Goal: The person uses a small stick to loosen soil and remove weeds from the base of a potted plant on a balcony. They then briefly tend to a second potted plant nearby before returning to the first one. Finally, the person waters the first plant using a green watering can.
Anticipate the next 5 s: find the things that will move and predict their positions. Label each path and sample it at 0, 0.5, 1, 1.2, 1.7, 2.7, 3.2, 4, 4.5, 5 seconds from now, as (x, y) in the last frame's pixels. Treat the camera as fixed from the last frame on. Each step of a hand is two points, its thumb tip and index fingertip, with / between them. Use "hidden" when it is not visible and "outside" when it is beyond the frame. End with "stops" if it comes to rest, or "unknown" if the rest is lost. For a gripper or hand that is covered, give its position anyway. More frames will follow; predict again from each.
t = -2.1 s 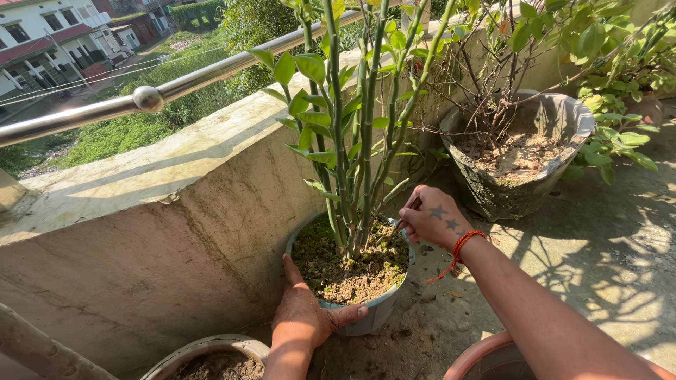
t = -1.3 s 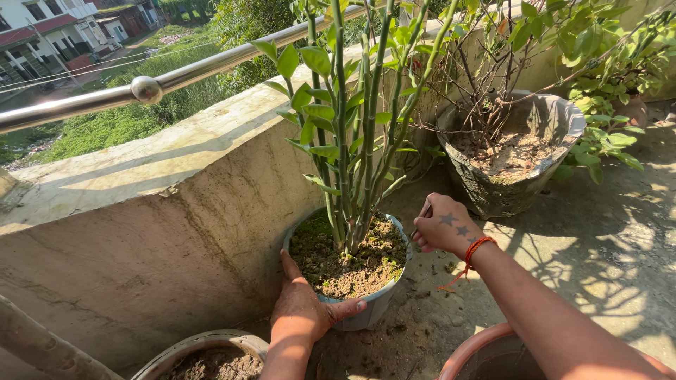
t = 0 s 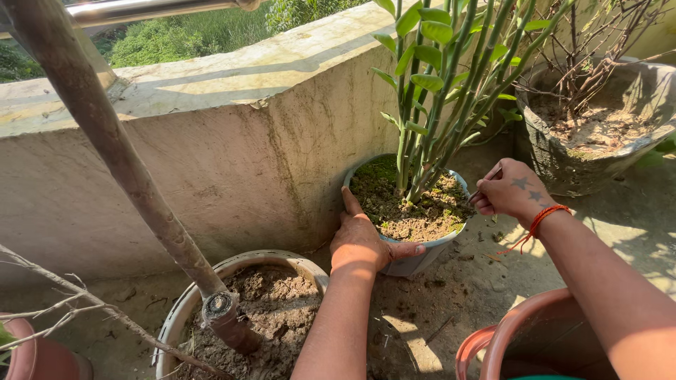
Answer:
small thin wooden stick: (481, 189) (493, 175) (493, 168) (477, 179) (486, 161) (478, 176) (460, 194) (450, 189) (450, 196) (446, 182)
right hand: (478, 182)/(486, 185) (499, 159)/(504, 165) (489, 160)/(499, 165) (474, 172)/(485, 176) (487, 149)/(497, 151) (474, 166)/(484, 173) (452, 187)/(462, 194) (455, 174)/(467, 182) (447, 187)/(457, 187) (445, 176)/(452, 173)

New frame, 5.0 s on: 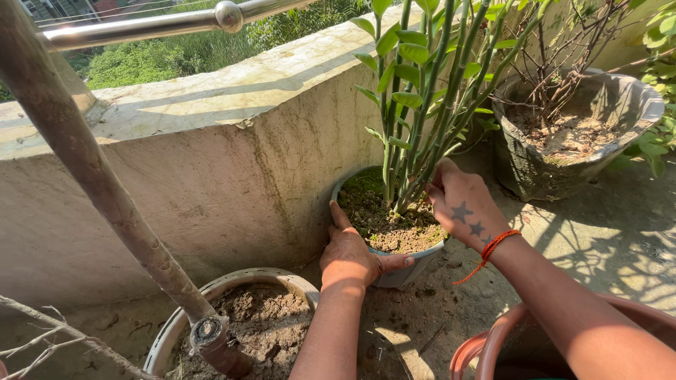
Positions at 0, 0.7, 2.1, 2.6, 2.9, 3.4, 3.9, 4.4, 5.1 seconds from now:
small thin wooden stick: (431, 192) (448, 204) (462, 185) (455, 209) (442, 221) (420, 222) (400, 220) (382, 235) (394, 221)
right hand: (430, 186)/(437, 183) (443, 196)/(455, 199) (463, 175)/(474, 183) (448, 206)/(460, 212) (435, 218)/(445, 223) (420, 220)/(436, 220) (400, 211)/(411, 213) (379, 226)/(391, 221) (394, 219)/(408, 216)

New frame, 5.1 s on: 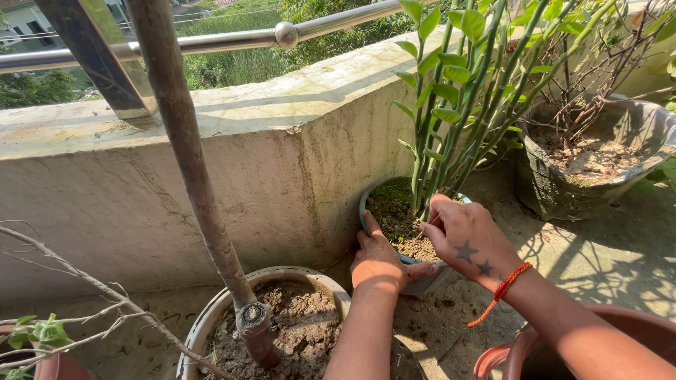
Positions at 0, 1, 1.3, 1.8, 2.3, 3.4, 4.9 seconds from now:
small thin wooden stick: (425, 229) (382, 213) (282, 284) (267, 271) (275, 269) (283, 266) (292, 251)
left hand: (434, 273)/(359, 212) (341, 378)/(303, 349) (252, 369)/(215, 306) (275, 337)/(261, 290) (276, 338)/(265, 288) (276, 338)/(267, 286) (269, 341)/(262, 292)
right hand: (425, 227)/(438, 226) (378, 220)/(384, 211) (278, 280)/(295, 272) (262, 269)/(283, 263) (277, 264)/(291, 264) (274, 268)/(287, 268) (286, 249)/(300, 251)

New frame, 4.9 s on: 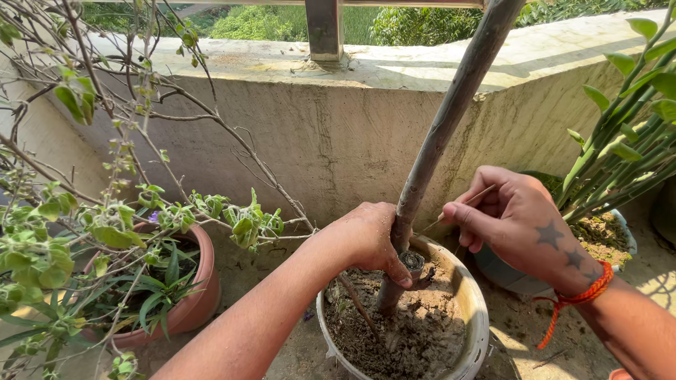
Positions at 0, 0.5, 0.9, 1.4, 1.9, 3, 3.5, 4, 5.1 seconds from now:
small thin wooden stick: (454, 211) (470, 214) (484, 222) (529, 227) (567, 224) (576, 224) (550, 243) (489, 259) (508, 243)
left hand: (406, 289)/(395, 245) (398, 293)/(368, 273) (420, 271)/(433, 250) (442, 261)/(442, 265) (490, 267)/(498, 268) outside (341, 322)/(329, 309) (337, 314)/(332, 305) (283, 318)/(286, 309)
right hand: (451, 208)/(461, 213) (464, 211)/(480, 213) (477, 220)/(494, 226) (524, 229)/(534, 231) (561, 221)/(579, 223) (570, 226)/(582, 230) (539, 257)/(553, 257) (486, 260)/(501, 257) (503, 244)/(518, 243)

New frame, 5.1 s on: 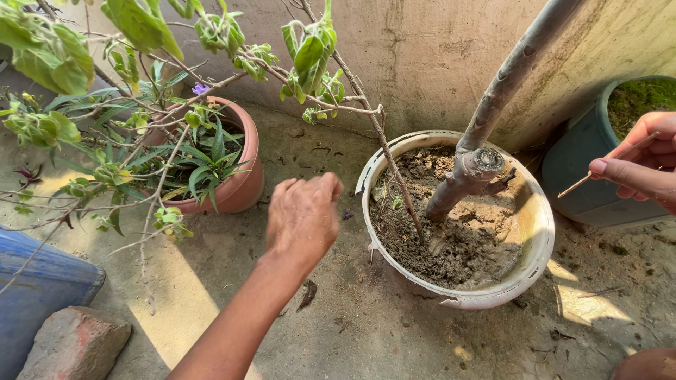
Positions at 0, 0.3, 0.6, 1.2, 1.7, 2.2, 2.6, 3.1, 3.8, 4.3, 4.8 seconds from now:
small thin wooden stick: (604, 166) (595, 173) (556, 177) (549, 174) (672, 177) outside outside outside outside outside outside
left hand: (327, 207)/(330, 199) (329, 224)/(321, 215) (402, 184)/(394, 157) (374, 177)/(379, 170) (328, 311)/(333, 275) outside (650, 172)/(657, 141) (655, 133)/(656, 130) (623, 158)/(622, 157) (630, 162)/(632, 164) (636, 138)/(634, 131)
right hand: (596, 166)/(618, 168) (588, 173)/(599, 169) (551, 175)/(565, 175) (546, 173)/(559, 172) (643, 208)/(657, 199) outside outside outside outside outside outside

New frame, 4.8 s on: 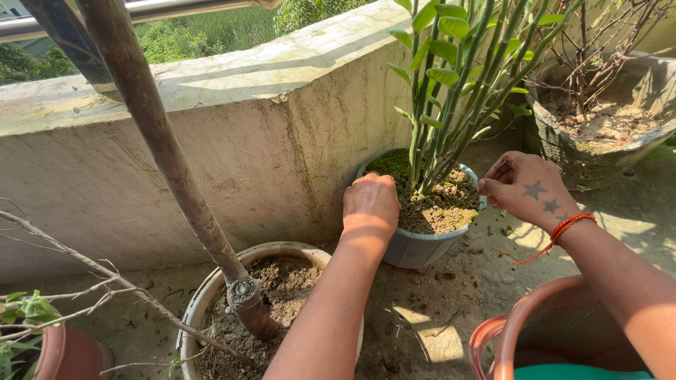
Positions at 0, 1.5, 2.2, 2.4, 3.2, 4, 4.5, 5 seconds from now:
small thin wooden stick: (486, 186) (495, 181) (493, 181) (495, 182) (499, 182) (508, 168) (476, 194) (489, 187)
left hand: (385, 199)/(383, 192) (402, 174)/(413, 167) (401, 182)/(410, 177) (429, 213)/(419, 208) (421, 170)/(410, 168) (413, 201)/(387, 154) (429, 241)/(352, 171) (427, 242)/(353, 172)
right hand: (481, 184)/(490, 184) (491, 177)/(498, 177) (491, 178)/(499, 177) (493, 177)/(499, 176) (496, 176)/(503, 177) (507, 162)/(512, 168) (473, 184)/(484, 188) (483, 176)/(495, 184)

